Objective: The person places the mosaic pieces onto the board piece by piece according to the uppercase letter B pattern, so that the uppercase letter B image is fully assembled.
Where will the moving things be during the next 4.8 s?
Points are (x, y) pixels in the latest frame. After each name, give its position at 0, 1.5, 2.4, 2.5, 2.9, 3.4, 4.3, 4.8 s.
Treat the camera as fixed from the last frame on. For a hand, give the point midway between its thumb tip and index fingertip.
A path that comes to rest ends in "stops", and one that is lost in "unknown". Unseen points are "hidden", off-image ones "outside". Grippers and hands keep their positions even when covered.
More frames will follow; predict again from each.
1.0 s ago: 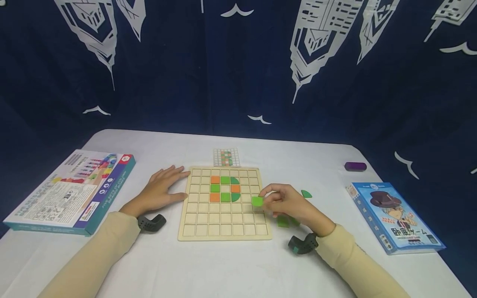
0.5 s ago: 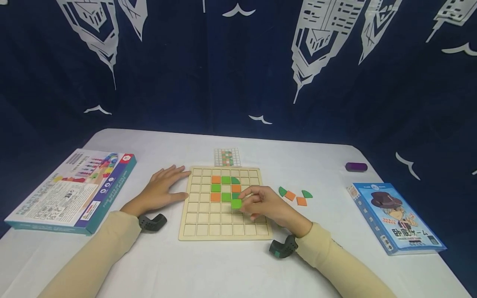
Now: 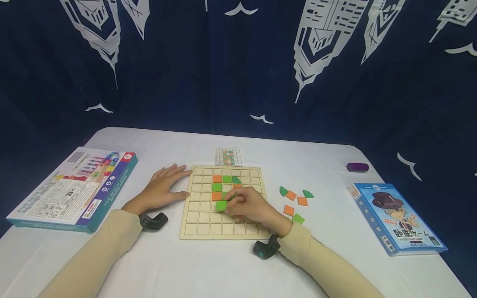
right hand: (230, 208) (225, 208) (259, 200) (264, 199) (284, 202) (298, 203) (297, 208) (295, 208)

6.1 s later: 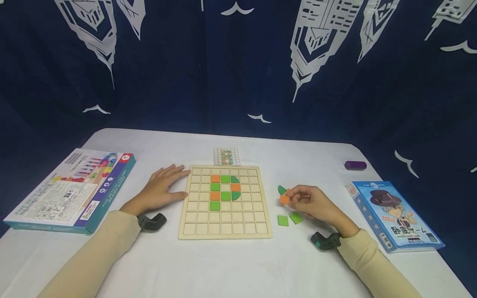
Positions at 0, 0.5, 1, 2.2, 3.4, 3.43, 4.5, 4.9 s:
orange square tile: (285, 199) (273, 199) (256, 201) (228, 204) stops
right hand: (293, 202) (283, 202) (264, 203) (236, 207) (236, 205) (237, 204) (281, 181) (284, 186)

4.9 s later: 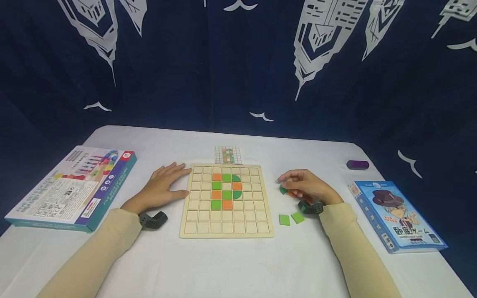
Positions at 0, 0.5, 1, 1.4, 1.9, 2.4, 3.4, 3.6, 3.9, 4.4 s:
dark green quarter-circle tile: (282, 190) (282, 188) (281, 188) (283, 184) (278, 181) (264, 185) (239, 200) (239, 203) stops
right hand: (286, 185) (286, 189) (287, 191) (290, 186) (284, 183) (272, 189) (248, 200) (247, 202) (245, 204) (244, 208)

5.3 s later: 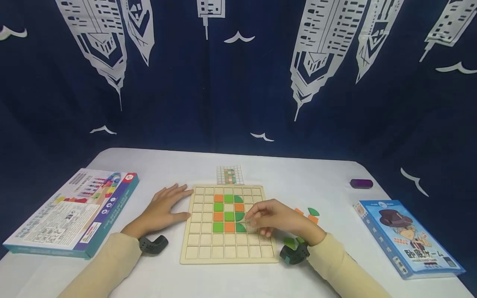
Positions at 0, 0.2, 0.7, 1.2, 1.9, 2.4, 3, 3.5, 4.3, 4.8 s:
orange square tile: (299, 211) (299, 211) (299, 211) (299, 211) (298, 214) (297, 214) (295, 210) (283, 210) (257, 219) (236, 228)
right hand: (255, 224) (265, 219) (296, 207) (307, 207) (304, 213) (304, 215) (303, 213) (292, 212) (267, 221) (246, 230)

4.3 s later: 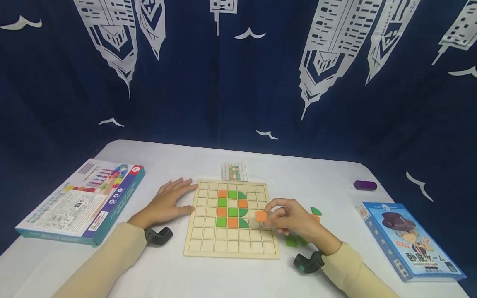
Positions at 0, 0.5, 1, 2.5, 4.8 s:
orange square tile: (262, 216) (240, 224) (226, 228) (221, 231) (220, 231)
right hand: (271, 219) (250, 227) (236, 231) (232, 235) (297, 239)

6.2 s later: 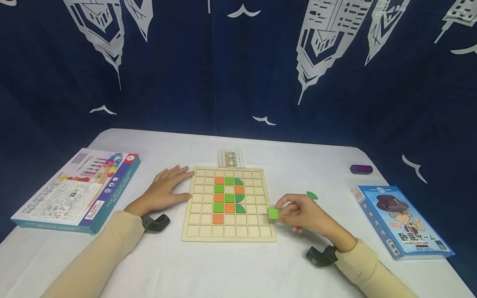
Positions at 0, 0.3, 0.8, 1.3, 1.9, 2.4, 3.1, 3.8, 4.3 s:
light green square tile: (273, 214) (261, 216) (237, 221) (225, 223) (218, 229) stops
right hand: (283, 216) (271, 219) (247, 224) (234, 225) (228, 233) (227, 233) (260, 211) (300, 192) (318, 190)

